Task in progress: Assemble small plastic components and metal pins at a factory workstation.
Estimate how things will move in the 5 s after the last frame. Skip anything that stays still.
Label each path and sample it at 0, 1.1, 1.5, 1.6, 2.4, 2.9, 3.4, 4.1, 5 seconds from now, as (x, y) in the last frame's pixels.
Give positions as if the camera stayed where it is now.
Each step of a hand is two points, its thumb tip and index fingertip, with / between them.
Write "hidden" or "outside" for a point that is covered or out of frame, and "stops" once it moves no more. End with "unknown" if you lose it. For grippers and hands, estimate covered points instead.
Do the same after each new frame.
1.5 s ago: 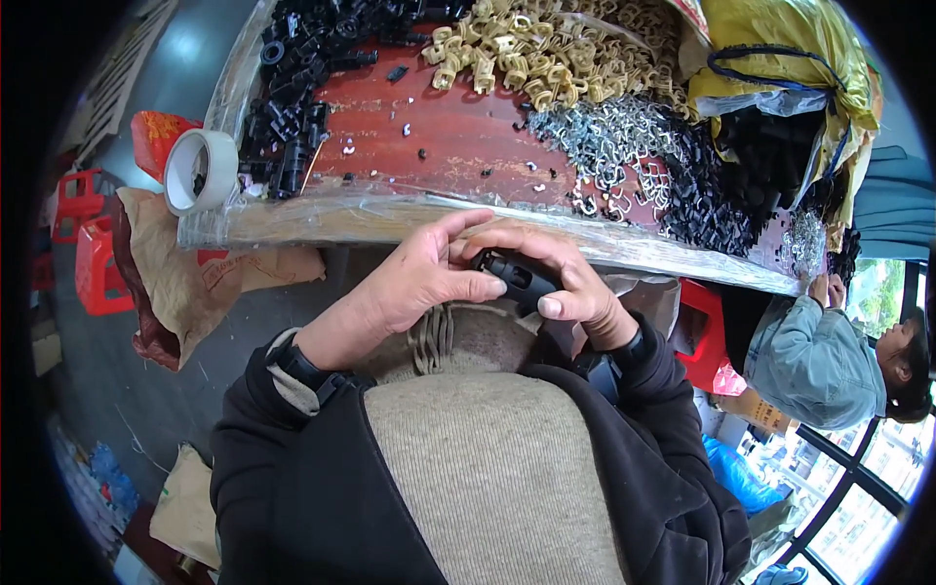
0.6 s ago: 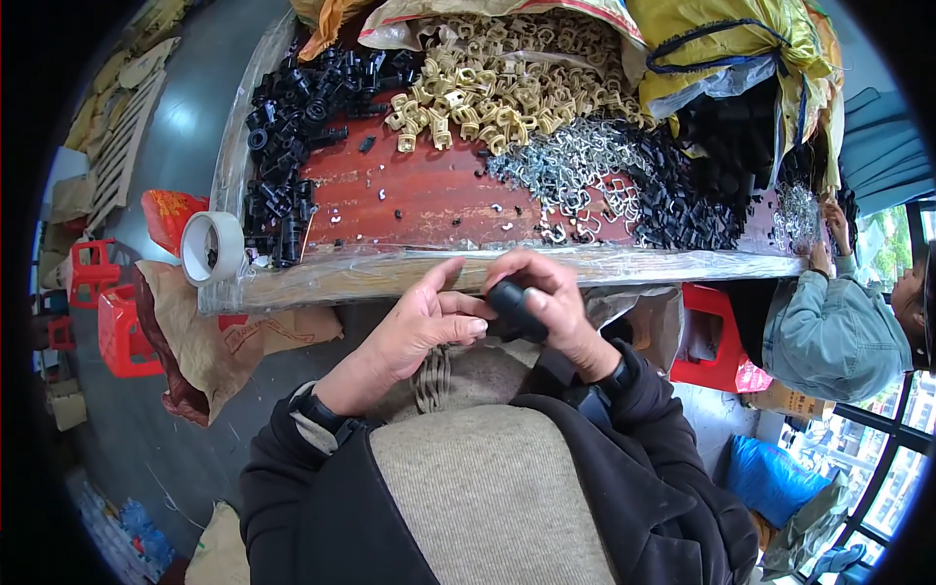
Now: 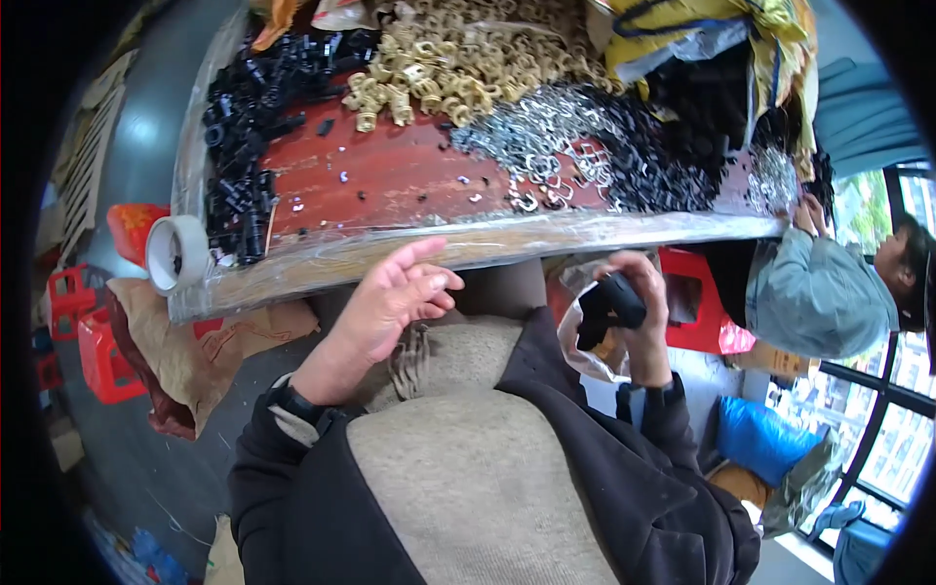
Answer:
black plastic handle with wrist loop: (620, 300) (497, 301) (491, 280) (499, 278) (644, 319) hidden hidden hidden hidden
black plastic inner core: hidden hidden hidden hidden hidden hidden (289, 160) (299, 252) (398, 232)
left hand: (439, 277)/(444, 246) (454, 190)/(497, 196) (439, 181)/(487, 194) (447, 187)/(492, 205) (361, 175)/(373, 168) (298, 136)/(297, 127) (292, 151)/(292, 156) (280, 251)/(305, 217) (374, 241)/(397, 220)
right hand: (653, 276)/(618, 265) (526, 265)/(459, 268) (548, 201)/(459, 241) (554, 196)/(464, 240) (654, 304)/(646, 303) (604, 308)/(604, 299) (444, 255)/(434, 228) (346, 168)/(359, 155) (408, 248)/(408, 242)

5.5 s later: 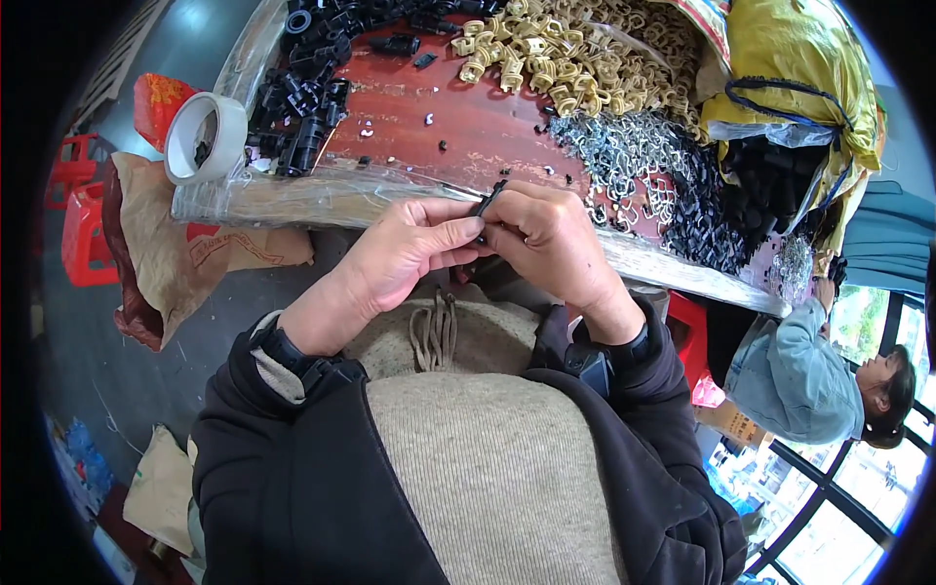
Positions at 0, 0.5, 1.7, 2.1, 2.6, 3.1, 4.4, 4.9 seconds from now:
black plastic inner core: (484, 209) (464, 202) (477, 202) (476, 204) (499, 201) (493, 203) (521, 210) (460, 195)
small silver metal clip: hidden hidden hidden (651, 178) (644, 184) (617, 179) (521, 223) hidden
left hand: (469, 218)/(488, 211) (447, 208)/(463, 203) (458, 209)/(473, 205) (456, 211)/(473, 204) (483, 211)/(494, 206) (471, 212)/(486, 202) (499, 219)/(516, 210) (440, 209)/(463, 199)
right hand: (493, 229)/(495, 220) (602, 175)/(609, 175) (650, 165)/(639, 177) (659, 172)/(656, 175) (647, 185)/(644, 189) (614, 178)/(614, 183) (527, 230)/(538, 226) (494, 184)/(502, 163)

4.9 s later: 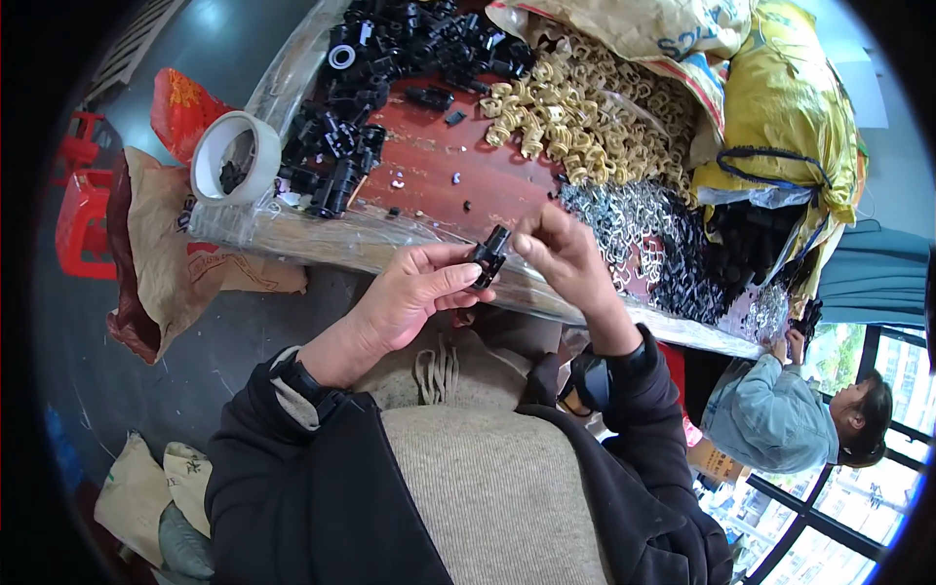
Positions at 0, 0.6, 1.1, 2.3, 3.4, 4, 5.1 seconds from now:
black plastic inner core: (487, 257) (459, 245) (473, 250) (489, 261) (483, 263) (448, 245) (468, 249)
beige plastic ring clip: hidden hidden (509, 214) (494, 277) (486, 274) (448, 257) (461, 256)
left hand: (471, 270)/(487, 260) (442, 256)/(460, 246) (457, 259)/(472, 253) (474, 277)/(484, 257) (472, 272)/(484, 263) (438, 257)/(456, 252) (454, 261)/(467, 243)
right hand: (514, 248)/(523, 229) (504, 194)/(514, 186) (520, 231)/(523, 215) (485, 291)/(508, 272) (491, 254)/(504, 259) (474, 202)/(473, 195) (477, 273)/(482, 248)

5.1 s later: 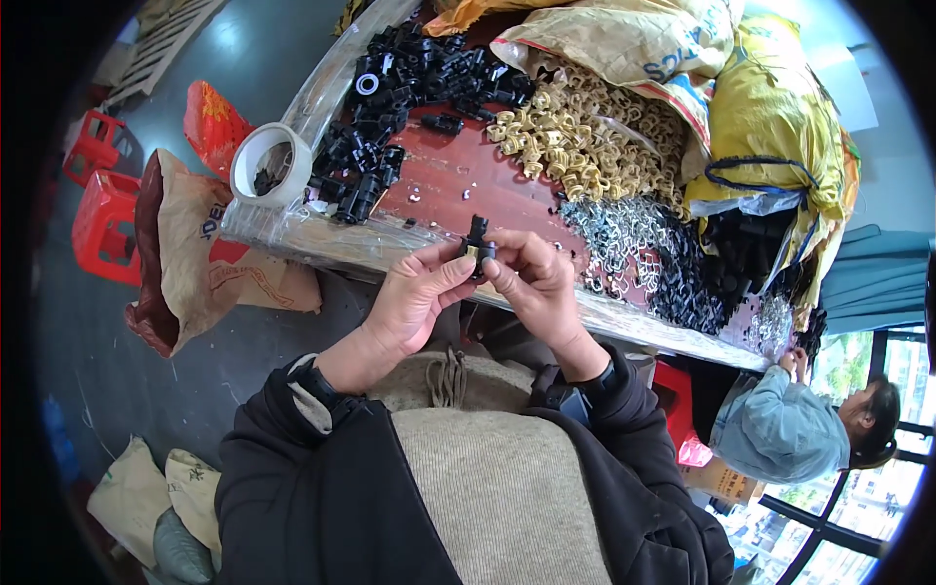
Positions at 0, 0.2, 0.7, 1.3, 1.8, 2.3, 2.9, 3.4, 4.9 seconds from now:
black plastic inner core: (477, 249) (493, 264) (508, 288) (517, 279) (509, 277) (518, 286) (503, 301) hidden hidden
beige plastic ring clip: (471, 254) (481, 266) (502, 292) (511, 283) (502, 282) (512, 291) hidden hidden hidden
black plastic handle shell: hidden hidden hidden hidden (749, 292) (614, 297) (537, 313) (532, 333) (565, 340)
left hand: (465, 259)/(476, 245) (471, 272)/(487, 266) (496, 285)/(507, 288) (509, 279)/(515, 273) (499, 280)/(506, 264) (504, 286)/(511, 275) (505, 296)/(513, 289) (515, 304)/(518, 290) (490, 276)/(502, 278)
right hand: (485, 268)/(489, 247) (492, 284)/(507, 258) (547, 295)/(562, 279) (728, 283)/(744, 291) (746, 293)/(757, 295) (651, 271)/(621, 270) (560, 266)/(520, 283) (557, 353)/(509, 284) (617, 333)/(537, 301)

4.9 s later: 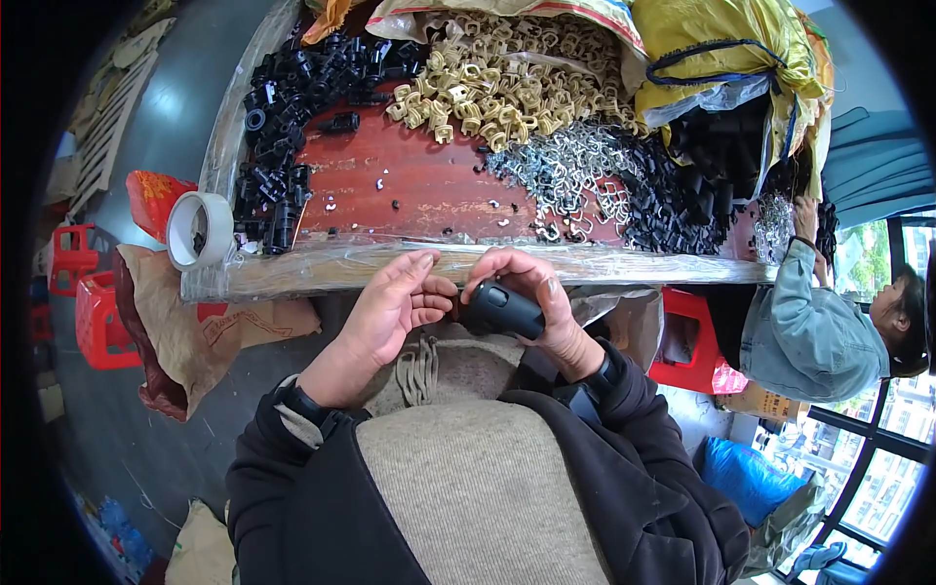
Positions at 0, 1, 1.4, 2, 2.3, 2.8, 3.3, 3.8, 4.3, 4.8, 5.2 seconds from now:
black plastic handle shell: (506, 310) (454, 323) (462, 324) (635, 345) hidden hidden hidden hidden hidden hidden hidden
black plastic inner core: hidden hidden hidden hidden hidden (355, 217) (342, 267) (327, 286) (329, 278) (393, 242) (431, 255)
thin wooden stick: (297, 228) (297, 228) (297, 228) (297, 228) (297, 228) (297, 228) (297, 228) (318, 223) stops
left hand: (421, 259)/(440, 257) (418, 221)/(468, 223) (424, 230)/(471, 230) (331, 201)/(312, 168) (320, 185)/(308, 166) (357, 231)/(350, 189) (344, 279)/(335, 262) (317, 283)/(312, 274) (309, 279)/(324, 268) (369, 242)/(395, 238) (411, 256)/(431, 258)
right hand: (558, 290)/(473, 272) (453, 314)/(424, 297) (455, 304)/(435, 301) (631, 330)/(624, 325) (612, 358)/(618, 342) (517, 290)/(495, 253) (331, 195)/(318, 184) (321, 187)/(316, 179) (340, 180)/(342, 174) (419, 247)/(428, 237) (442, 269)/(438, 259)

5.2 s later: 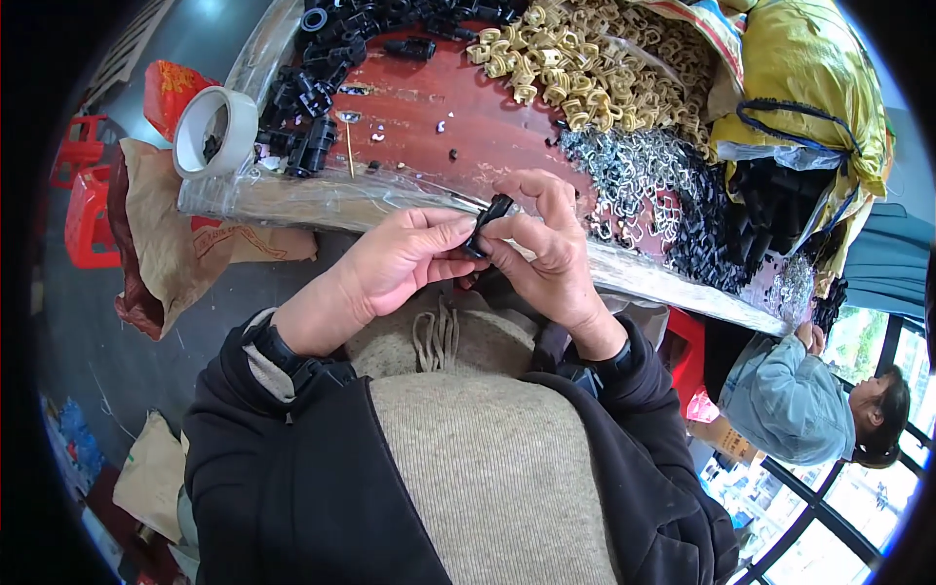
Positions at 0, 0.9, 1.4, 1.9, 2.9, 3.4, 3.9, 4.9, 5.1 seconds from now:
black plastic inner core: (487, 225) (422, 249) (368, 253) (388, 272) (413, 256) (416, 248) (413, 244) (418, 255) (413, 252)
left hand: (464, 220)/(484, 227) (406, 245)/(430, 247) (350, 246)/(379, 252) (359, 263)/(386, 271) (396, 264)/(420, 254) (398, 267)/(417, 249) unknown
right hand: (494, 243)/(496, 232) (443, 276)/(431, 255) (397, 285)/(378, 256) (414, 309)/(376, 289) (425, 300)/(413, 256) (429, 295)/(417, 273) (424, 282)/(414, 253) (427, 308)/(423, 268) (428, 306)/(418, 272)

